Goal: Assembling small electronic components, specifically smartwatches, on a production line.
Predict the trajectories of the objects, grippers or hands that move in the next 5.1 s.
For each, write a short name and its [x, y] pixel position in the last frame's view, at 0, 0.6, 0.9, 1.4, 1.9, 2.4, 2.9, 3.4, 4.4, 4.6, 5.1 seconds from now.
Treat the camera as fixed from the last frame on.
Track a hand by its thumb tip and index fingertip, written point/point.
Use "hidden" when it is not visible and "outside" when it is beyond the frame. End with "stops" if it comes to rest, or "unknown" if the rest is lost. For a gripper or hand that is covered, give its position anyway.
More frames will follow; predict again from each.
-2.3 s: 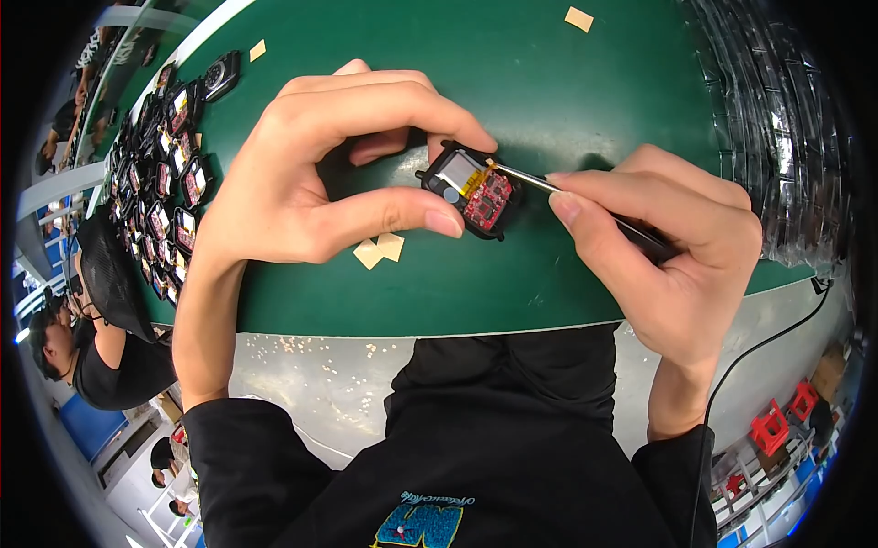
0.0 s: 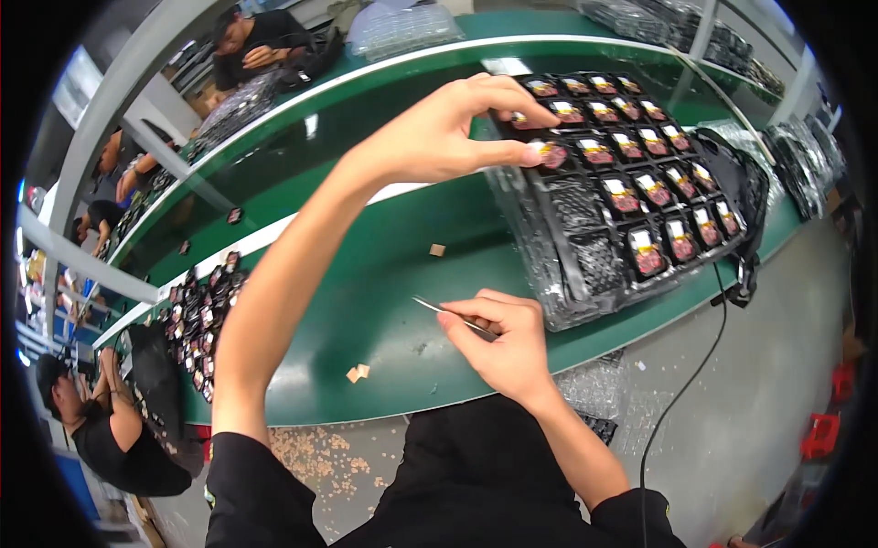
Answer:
open smartwatch case with red circuit board: hidden [245, 206] [367, 256] [407, 293] [418, 325] [412, 323] [408, 327] [407, 330] [411, 328] [407, 331] [564, 197]
metal tweezers: [453, 316] [461, 319] [472, 312] [467, 313] [464, 331] [461, 328] [458, 327] [457, 331] [464, 325] [461, 320] [458, 316]
left hand: [529, 158]/[547, 122] [254, 208]/[252, 194] [367, 275]/[380, 228] [402, 319]/[402, 274] [406, 354]/[418, 307] [404, 351]/[413, 304] [395, 356]/[408, 308] [392, 359]/[409, 312] [399, 357]/[412, 311] [401, 354]/[406, 311] [538, 228]/[566, 170]
right hand: [448, 316]/[447, 305] [452, 319]/[453, 308] [464, 314]/[464, 301] [464, 317]/[462, 301] [463, 330]/[455, 320] [461, 331]/[451, 312] [457, 329]/[449, 316] [456, 334]/[448, 322] [460, 326]/[455, 313] [452, 321]/[449, 307] [449, 313]/[447, 302]

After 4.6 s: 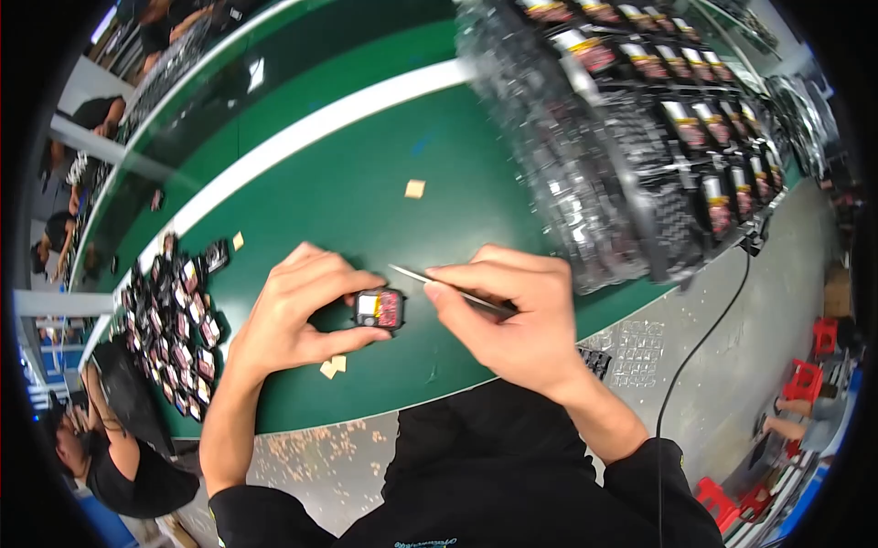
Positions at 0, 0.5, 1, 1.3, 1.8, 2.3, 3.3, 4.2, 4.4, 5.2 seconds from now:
open smartwatch case with red circuit board: [379, 308] [616, 118] [656, 121] stops
open smartwatch case with red circuit board: hidden [152, 200] [152, 200] [179, 174] [332, 257] [351, 265] [377, 294] [376, 309] stops
metal tweezers: [450, 289] [449, 289] [450, 290] [456, 292] [452, 279] [438, 282] [428, 297] [427, 305] [427, 305] [427, 313]
left hand: [376, 333]/[373, 280] [568, 162]/[608, 77] [226, 148]/[222, 123] [183, 179]/[183, 164] [340, 272]/[356, 210] [362, 294]/[348, 235] [375, 329]/[377, 267] [363, 347]/[373, 278] [364, 347]/[375, 280] [366, 345]/[374, 290]
right hand: [437, 290]/[431, 273] [432, 281]/[427, 265] [443, 280]/[436, 262] [441, 282]/[440, 265] [449, 277]/[448, 259] [452, 282]/[447, 263] [445, 295]/[430, 277] [446, 303]/[428, 290] [447, 302]/[430, 289] [443, 308]/[426, 296]

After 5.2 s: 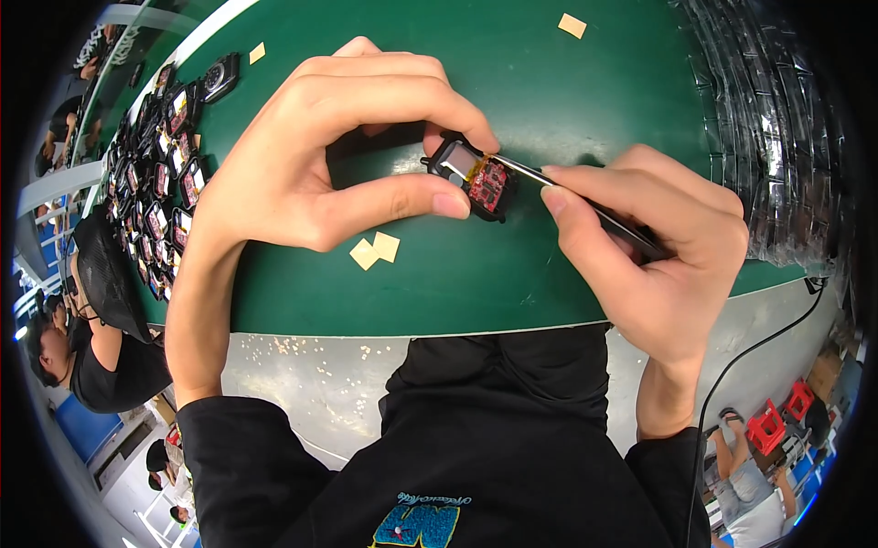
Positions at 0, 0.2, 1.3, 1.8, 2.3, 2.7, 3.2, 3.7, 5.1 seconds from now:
metal tweezers: [576, 201] [574, 197] [569, 149] [533, 54] [491, 93] stops
clear plastic tray: hidden hidden hidden hidden hidden hidden [853, 224] hidden [824, 121]
clear plastic tray: hidden hidden hidden hidden hidden hidden [853, 224] hidden [824, 121]
right hand: [566, 200]/[556, 175] [562, 197]/[555, 175] [552, 150]/[554, 134] [504, 133]/[513, 75] [736, 331]/[733, 325] [842, 203]/[843, 227] [839, 254]/[837, 257] unknown

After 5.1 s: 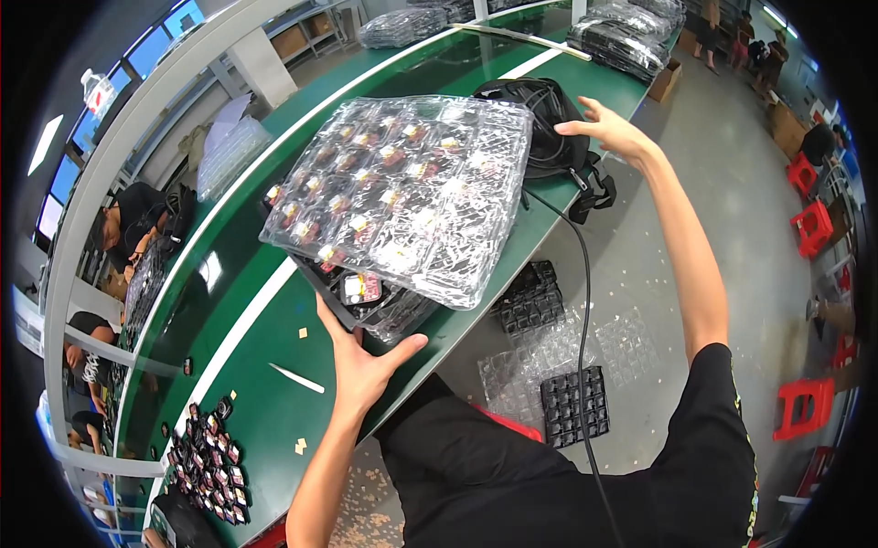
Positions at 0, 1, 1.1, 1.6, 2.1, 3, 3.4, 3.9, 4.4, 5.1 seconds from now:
black waist bag with devices and cables: [546, 126] [527, 117] [528, 113] [537, 120] [538, 118] [577, 142] [572, 140] [579, 148] [589, 150] [578, 153]
left hand: [423, 339]/[328, 276] [394, 335]/[334, 290] [393, 332]/[335, 287] [397, 337]/[326, 292] [385, 331]/[338, 298] [531, 178]/[541, 191] [512, 152]/[542, 157] [529, 150]/[545, 163] [549, 140]/[557, 166] [540, 140]/[553, 166]
right hand: [556, 129]/[580, 101] [502, 155]/[495, 113] [506, 150]/[495, 111] [541, 155]/[551, 97] [533, 154]/[515, 98] [590, 171]/[574, 119] [593, 164]/[585, 107] [594, 108]/[591, 118] [608, 106]/[601, 104] [589, 194]/[564, 110]

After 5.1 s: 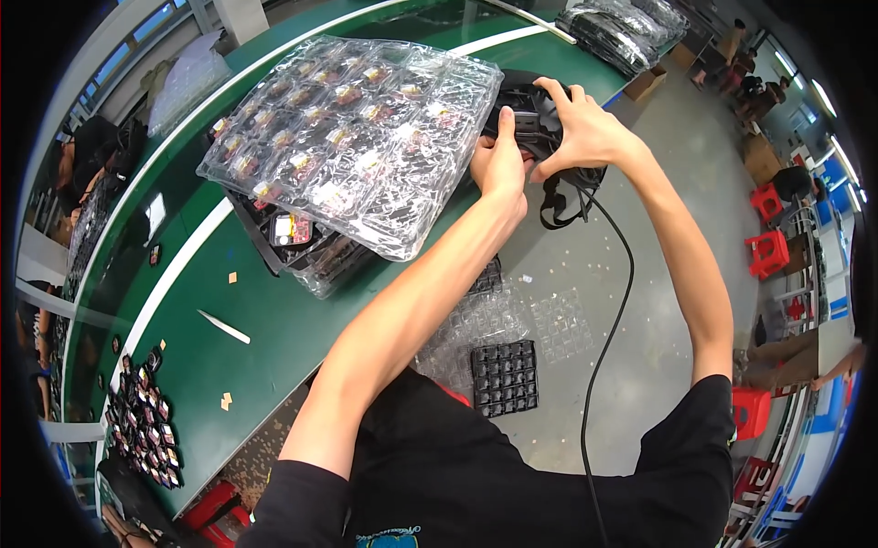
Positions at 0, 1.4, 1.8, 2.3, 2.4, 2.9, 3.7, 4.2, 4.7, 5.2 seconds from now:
open smartwatch case with red circuit board: [292, 229] [292, 229] [296, 229] [379, 145] [400, 131] [501, 81] hidden hidden hidden hidden
stack of trays filled with smartwatches: [343, 167] [343, 167] [342, 161] [391, 116] [405, 103] [479, 66] [533, 52] [537, 41] [551, 42] [551, 42]
black waist bag with devices and cables: [542, 123] [569, 81] [592, 98] [651, 151] [657, 159] [650, 223] [631, 287] [638, 293] [635, 188] [483, 72]
clear plastic tray: [357, 140] [357, 140] [357, 136] [414, 85] [430, 75] [508, 43] [572, 33] [578, 26] [587, 26] [587, 26]
clear plastic tray: [357, 140] [357, 140] [357, 136] [414, 85] [430, 75] [508, 43] [572, 33] [578, 26] [587, 26] [587, 26]
left hand: [505, 104]/[512, 133] [343, 280]/[251, 211] [354, 262]/[273, 195] [416, 194]/[322, 126] [433, 181]/[332, 121] [520, 132]/[418, 79] [567, 118]/[503, 49] [588, 105]/[526, 44] [530, 105]/[522, 87] [252, 161]/[246, 138]
right hand: [545, 167]/[536, 80] [583, 102]/[587, 48] [614, 119]/[617, 70] [675, 178]/[681, 125] [682, 191]/[690, 138] [671, 264]/[690, 207] [637, 326]/[666, 272] [636, 331]/[665, 272] [646, 233]/[662, 163] [502, 80]/[508, 36]

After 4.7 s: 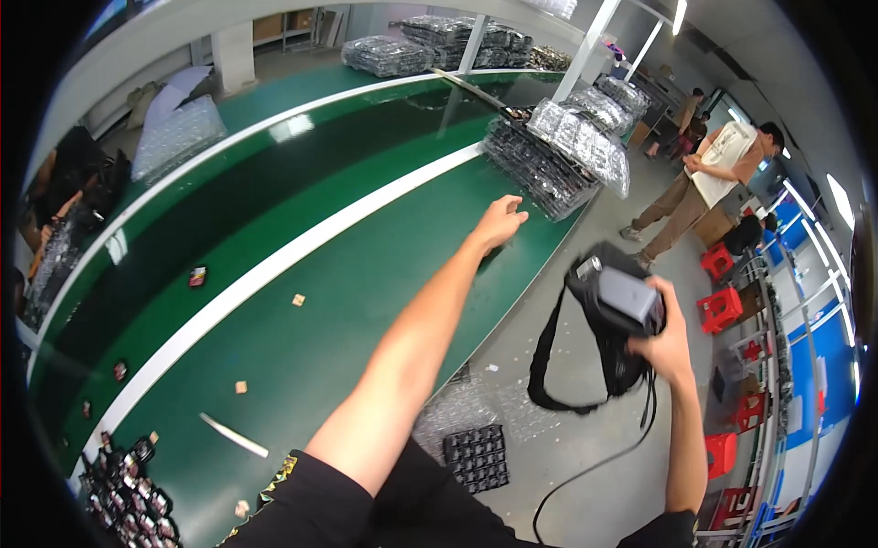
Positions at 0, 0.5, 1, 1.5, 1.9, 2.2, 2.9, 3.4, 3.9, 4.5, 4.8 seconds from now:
open smartwatch case with red circuit board: hidden hidden hidden [197, 334] hidden hidden hidden [183, 436] stops
black waist bag with devices and cables: [617, 304] [493, 193] [475, 194] [480, 212] stops
clear plastic tray: [580, 141] [580, 141] [580, 141] [580, 141] [581, 138] [597, 111] [304, 351] [359, 300] [381, 261] [448, 222] [386, 304]
clear plastic tray: [580, 141] [580, 141] [580, 141] [580, 141] [581, 138] [596, 111] [311, 354] [362, 300] [377, 321] [409, 370] [400, 444]
left hand: [520, 216]/[511, 195] [247, 248]/[240, 220] [220, 257]/[224, 244] [197, 345]/[202, 325] [186, 433]/[186, 412] [194, 437]/[194, 419] [201, 435]/[200, 416] [240, 443]/[228, 417] [319, 447]/[312, 400] [375, 442]/[346, 390] [350, 474]/[335, 460]
right hand: [626, 342]/[643, 283] [508, 201]/[515, 153] [474, 217]/[469, 171] [515, 183]/[529, 150] [611, 197]/[613, 174] [642, 157]/[644, 155] [468, 306]/[465, 297] [458, 300]/[466, 290] [501, 253]/[490, 256] [558, 249]/[545, 245] [502, 274]/[494, 275]

